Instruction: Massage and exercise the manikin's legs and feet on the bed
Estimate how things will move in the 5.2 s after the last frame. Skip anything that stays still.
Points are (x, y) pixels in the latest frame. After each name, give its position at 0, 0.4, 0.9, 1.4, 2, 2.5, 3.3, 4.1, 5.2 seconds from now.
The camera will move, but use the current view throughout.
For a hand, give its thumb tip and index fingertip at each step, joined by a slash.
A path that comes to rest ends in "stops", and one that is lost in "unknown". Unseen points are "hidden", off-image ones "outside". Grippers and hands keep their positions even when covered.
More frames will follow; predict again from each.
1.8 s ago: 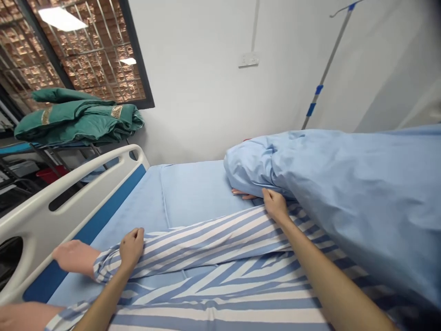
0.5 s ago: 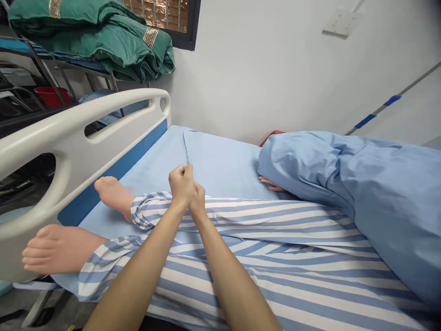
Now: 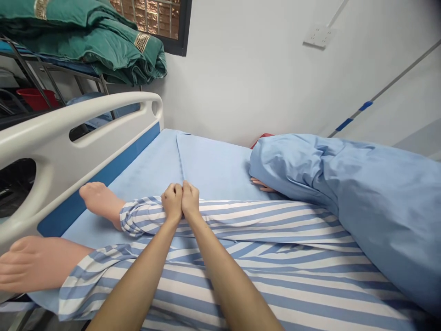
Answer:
left hand: (178, 185)/(179, 195) (182, 185)/(184, 195) (192, 172)/(193, 179) (198, 184)/(198, 194) (204, 187)/(203, 197) (217, 178)/(218, 186) (220, 186)/(219, 197) (234, 187)/(235, 195) (245, 180)/(245, 189)
right hand: (186, 181)/(184, 192) (189, 185)/(188, 197) (199, 181)/(198, 194) (205, 180)/(205, 191) (212, 184)/(208, 196) (225, 180)/(222, 191) (225, 183)/(222, 195) (243, 178)/(244, 187) (258, 182)/(253, 194)

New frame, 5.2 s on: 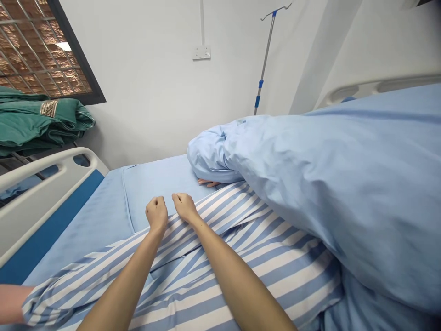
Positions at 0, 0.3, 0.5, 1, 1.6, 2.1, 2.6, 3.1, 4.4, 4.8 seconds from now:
left hand: (161, 198)/(163, 206) (174, 200)/(178, 209) (174, 201)/(179, 210) (178, 202)/(181, 210) (186, 188)/(193, 195) (189, 194)/(194, 199) (191, 194)/(197, 201) (199, 181)/(205, 188) (218, 182)/(220, 187) (218, 183)/(222, 189)
right hand: (174, 194)/(175, 206) (178, 190)/(180, 202) (177, 191)/(179, 203) (182, 194)/(183, 205) (191, 185)/(193, 196) (191, 184)/(194, 195) (197, 186)/(198, 197) (206, 177)/(205, 188) (223, 168)/(222, 178) (227, 171)/(222, 178)

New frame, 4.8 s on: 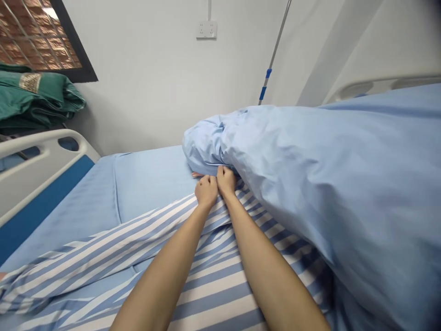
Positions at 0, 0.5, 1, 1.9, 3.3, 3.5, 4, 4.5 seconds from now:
right hand: (222, 165)/(216, 173) (217, 168)/(215, 174) (217, 168)/(215, 174) (208, 175)/(211, 180) (59, 231)/(61, 243) (58, 230)/(62, 243) (46, 232)/(54, 245) (67, 228)/(71, 242)

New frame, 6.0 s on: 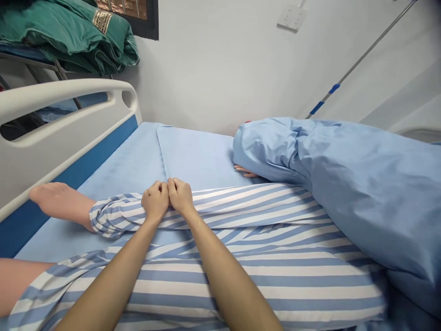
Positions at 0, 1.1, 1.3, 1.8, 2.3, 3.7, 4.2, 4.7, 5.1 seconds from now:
left hand: (163, 184)/(164, 194) (171, 180)/(176, 189) (172, 181)/(176, 191) (175, 182)/(175, 192) (188, 170)/(188, 180) (204, 173)/(202, 183) (210, 178)/(211, 187) (212, 180)/(211, 190) (213, 181)/(210, 191)
right hand: (170, 180)/(169, 193) (177, 174)/(175, 187) (178, 170)/(179, 184) (183, 177)/(181, 190) (195, 172)/(192, 184) (209, 174)/(206, 187) (217, 171)/(217, 182) (226, 166)/(223, 178) (233, 169)/(228, 181)

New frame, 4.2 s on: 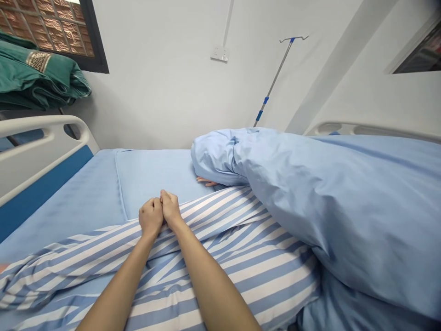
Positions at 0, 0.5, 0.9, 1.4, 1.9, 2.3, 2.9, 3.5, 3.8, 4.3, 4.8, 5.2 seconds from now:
left hand: (157, 200)/(160, 209) (159, 201)/(159, 212) (162, 202)/(158, 213) (174, 188)/(176, 201) (175, 193)/(177, 206) (175, 193)/(174, 207) (187, 184)/(187, 195) (198, 186)/(200, 197) (197, 188)/(201, 198) (202, 189)/(202, 200) (210, 180)/(211, 189) (209, 183)/(212, 191)
right hand: (162, 191)/(164, 202) (166, 186)/(167, 198) (178, 186)/(177, 199) (184, 183)/(179, 195) (180, 185)/(179, 197) (192, 178)/(192, 190) (199, 181)/(197, 192) (203, 180)/(202, 190) (202, 179)/(203, 189) (207, 180)/(205, 191) (214, 177)/(211, 186) (213, 176)/(207, 184)

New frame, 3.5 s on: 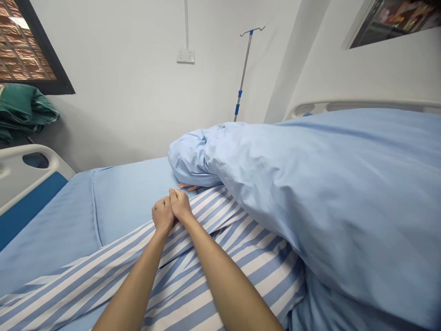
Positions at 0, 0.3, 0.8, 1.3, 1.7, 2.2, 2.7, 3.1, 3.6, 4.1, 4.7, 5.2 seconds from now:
left hand: (168, 197)/(172, 207) (168, 199)/(174, 208) (172, 199)/(174, 210) (179, 187)/(182, 197) (179, 190)/(185, 199) (180, 191)/(183, 202) (189, 177)/(190, 187) (193, 184)/(197, 192) (192, 186)/(198, 191) (101, 277)/(86, 319) outside outside
right hand: (171, 189)/(172, 200) (170, 189)/(172, 199) (177, 188)/(178, 200) (183, 183)/(182, 194) (183, 183)/(179, 192) (186, 184)/(184, 191) (194, 179)/(190, 189) (197, 177)/(192, 185) (199, 172)/(201, 182) (200, 179)/(201, 187) (127, 231)/(133, 230) unknown

